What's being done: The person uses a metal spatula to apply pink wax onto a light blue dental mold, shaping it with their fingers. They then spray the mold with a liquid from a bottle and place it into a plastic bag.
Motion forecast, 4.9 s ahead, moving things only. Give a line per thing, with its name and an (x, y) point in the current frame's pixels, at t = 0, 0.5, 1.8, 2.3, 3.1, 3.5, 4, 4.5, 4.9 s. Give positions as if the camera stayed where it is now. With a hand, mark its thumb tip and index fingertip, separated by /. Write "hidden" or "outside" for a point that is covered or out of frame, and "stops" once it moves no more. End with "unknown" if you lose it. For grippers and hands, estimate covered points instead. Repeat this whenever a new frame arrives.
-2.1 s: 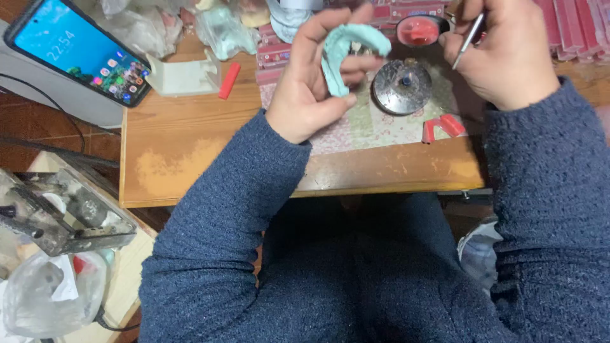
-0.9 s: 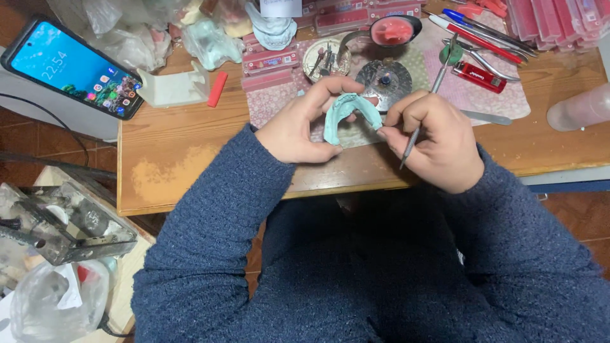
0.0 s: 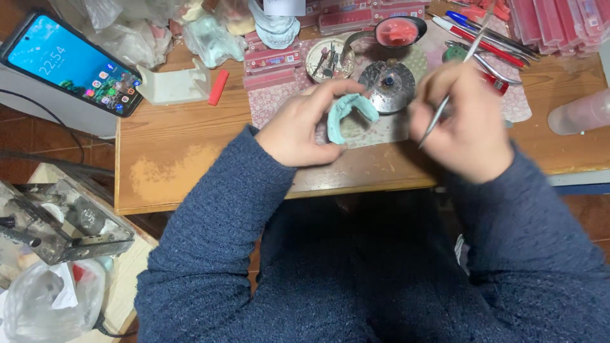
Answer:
light blue dental mold: (348, 109) (306, 108) hidden (297, 97) (297, 97) hidden hidden hidden hidden
metal wax spatula: (454, 81) (479, 24) (455, 90) (443, 98) (428, 113) (450, 104) (459, 25) (478, 99) (454, 94)
pink wax denture base: (427, 123) (427, 123) (385, 110) (378, 114) (378, 100) (369, 91) (351, 75) (354, 76) (359, 84)
left hand: (341, 146)/(359, 87) (311, 142)/(307, 86) (371, 123)/(382, 115) (366, 122)/(371, 116) (378, 120)/(376, 112) (366, 110)/(367, 99) (342, 92)/(347, 81) (343, 88)/(348, 84) (351, 100)/(352, 95)
right hand: (414, 102)/(440, 101) (453, 25)/(472, 36) (399, 101)/(433, 102) (392, 111)/(422, 109) (384, 123)/(409, 127) (412, 111)/(430, 114) (439, 21)/(451, 31) (468, 90)/(453, 58) (453, 82)/(439, 84)

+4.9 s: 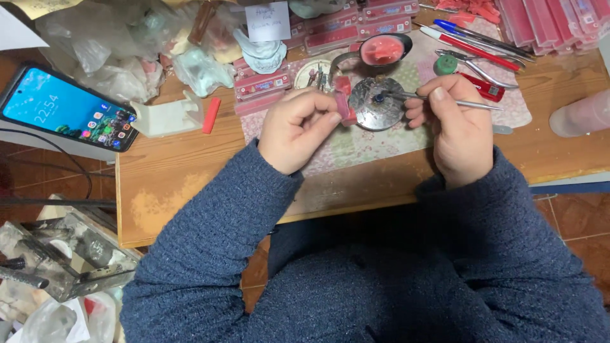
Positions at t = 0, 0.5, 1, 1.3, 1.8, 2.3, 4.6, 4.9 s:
pink wax denture base: (343, 101) (351, 111) (333, 116) (341, 106) (341, 98) (346, 101) (351, 108) (352, 109)
left hand: (336, 118)/(336, 113) (338, 126)/(343, 118) (323, 129)/(327, 125) (331, 115)/(338, 112) (333, 110)/(335, 107) (336, 112)/(336, 111) (341, 120)/(344, 116) (341, 121)/(343, 118)
right hand: (439, 89)/(425, 92) (430, 96)/(422, 93) (430, 99)/(422, 95) (431, 97)/(423, 94) (438, 92)/(425, 93) stops

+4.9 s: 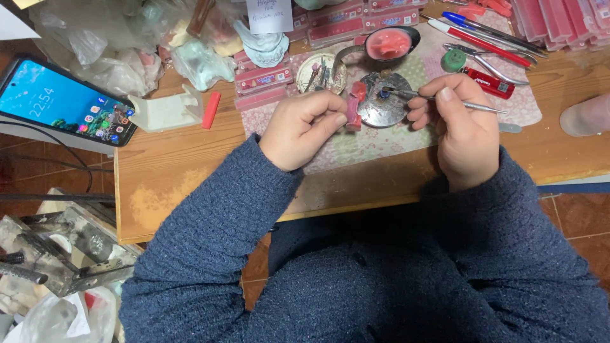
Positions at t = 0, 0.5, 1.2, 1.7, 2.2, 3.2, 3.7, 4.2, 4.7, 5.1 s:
metal wax spatula: (443, 100) (427, 128) (419, 130) (421, 130) (423, 131) (430, 127) (441, 130) (433, 127) (426, 135) (430, 135)
pink wax denture base: (355, 106) (355, 112) (358, 115) stops
right hand: (446, 88)/(430, 91) (439, 125)/(410, 127) (428, 127)/(401, 129) (429, 128)/(402, 129) (434, 130)/(408, 135) (439, 124)/(411, 130) (438, 129)/(412, 134) (439, 129)/(414, 134) (434, 131)/(410, 136) (431, 134)/(407, 134)

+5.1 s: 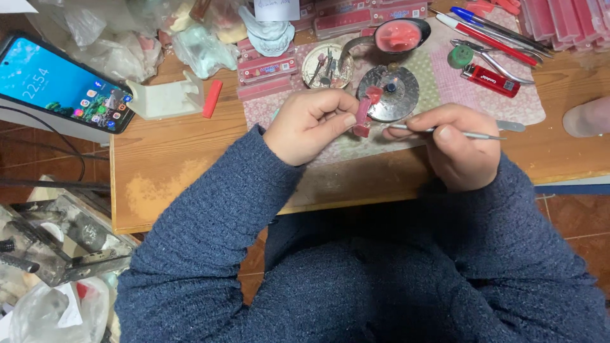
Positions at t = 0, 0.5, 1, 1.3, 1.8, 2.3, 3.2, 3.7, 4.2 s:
metal wax spatula: (440, 131) (436, 125) (502, 57) (480, 53) (492, 56) (417, 110) (407, 111) (436, 103) (448, 98)
pink wax denture base: (366, 111) (365, 111) (361, 100) (360, 96) (362, 102) (368, 140) (366, 123) (348, 116) (346, 115)
left hand: (353, 119)/(357, 114) (352, 119)/(357, 113) (350, 111)/(356, 110) (350, 108)/(355, 107) (349, 112)/(358, 110) (352, 146)/(360, 148) (347, 121)/(343, 109) (339, 109)/(336, 103) (342, 107)/(342, 100)
right hand: (442, 130)/(416, 131) (444, 125)/(416, 124) (508, 53)/(476, 55) (480, 51)/(458, 47) (488, 55)/(467, 48) (396, 148)/(414, 117) (380, 139)/(401, 109) (427, 107)/(415, 89) (449, 88)/(431, 87)

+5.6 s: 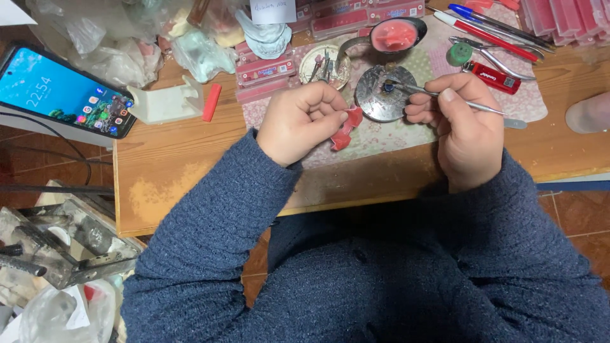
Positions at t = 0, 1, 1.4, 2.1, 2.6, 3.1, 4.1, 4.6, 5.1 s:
metal wax spatula: (444, 97) (443, 116) (418, 130) (425, 129) (414, 133) (418, 136) (424, 134) (421, 132) (477, 53)
right hand: (447, 91)/(433, 87) (443, 111)/(421, 106) (421, 134)/(399, 127) (425, 131)/(404, 123) (421, 134)/(400, 125) (420, 135)/(399, 125) (421, 137)/(402, 125) (420, 133)/(401, 119) (474, 51)/(461, 47)

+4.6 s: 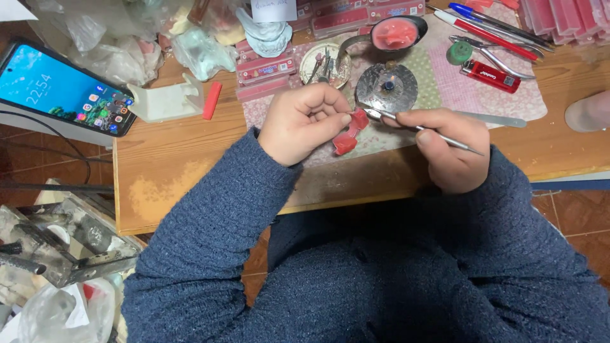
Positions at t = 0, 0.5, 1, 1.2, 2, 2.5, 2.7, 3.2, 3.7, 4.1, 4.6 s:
metal wax spatula: (424, 131) (480, 53) (485, 57) (427, 93) (435, 94) (449, 92) (450, 91) (449, 93) stops
pink wax denture base: (350, 131) (353, 126) (352, 125) (352, 133) (383, 123) (363, 102) stops
left hand: (346, 121)/(347, 115) (347, 115)/(348, 111) (346, 115)/(349, 109) (348, 119)/(351, 112) (354, 143)/(372, 114) (339, 106)/(353, 90) (339, 105)/(353, 88) (346, 116)/(355, 91) (350, 120)/(358, 96) stops
right hand: (423, 132)/(403, 118) (476, 51)/(463, 47) (476, 60)/(460, 51) (411, 118)/(414, 99) (403, 120)/(429, 97) (448, 91)/(437, 73) (451, 85)/(435, 78) (459, 82)/(434, 82) (455, 87)/(435, 83) stops

